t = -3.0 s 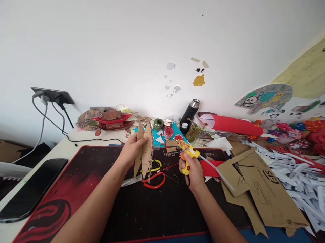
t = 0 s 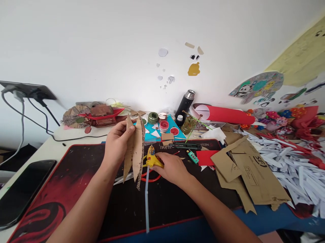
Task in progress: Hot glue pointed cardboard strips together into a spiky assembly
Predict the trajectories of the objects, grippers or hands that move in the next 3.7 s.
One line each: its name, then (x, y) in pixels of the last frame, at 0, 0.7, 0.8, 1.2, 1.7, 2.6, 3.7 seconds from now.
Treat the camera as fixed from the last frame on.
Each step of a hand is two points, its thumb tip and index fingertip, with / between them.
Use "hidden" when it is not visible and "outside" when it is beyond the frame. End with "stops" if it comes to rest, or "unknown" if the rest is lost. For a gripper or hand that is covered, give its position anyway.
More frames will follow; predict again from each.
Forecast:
pointed cardboard strip assembly: (134, 151) (149, 156) (149, 155) (155, 152) (162, 147) (165, 147) (162, 167)
yellow hot glue gun: (152, 160) (159, 167) stops
left hand: (136, 125)/(136, 123) (153, 137)/(149, 136) (152, 137)/(148, 135) (152, 139)/(151, 135) (156, 142)/(159, 140) (159, 148)/(164, 145) (164, 150)/(165, 133)
right hand: (151, 166)/(154, 158) (161, 143)/(158, 141) (158, 144)/(158, 141) (162, 141)/(160, 142) (163, 145)/(161, 150) (167, 146)/(161, 146) (169, 146)/(163, 146)

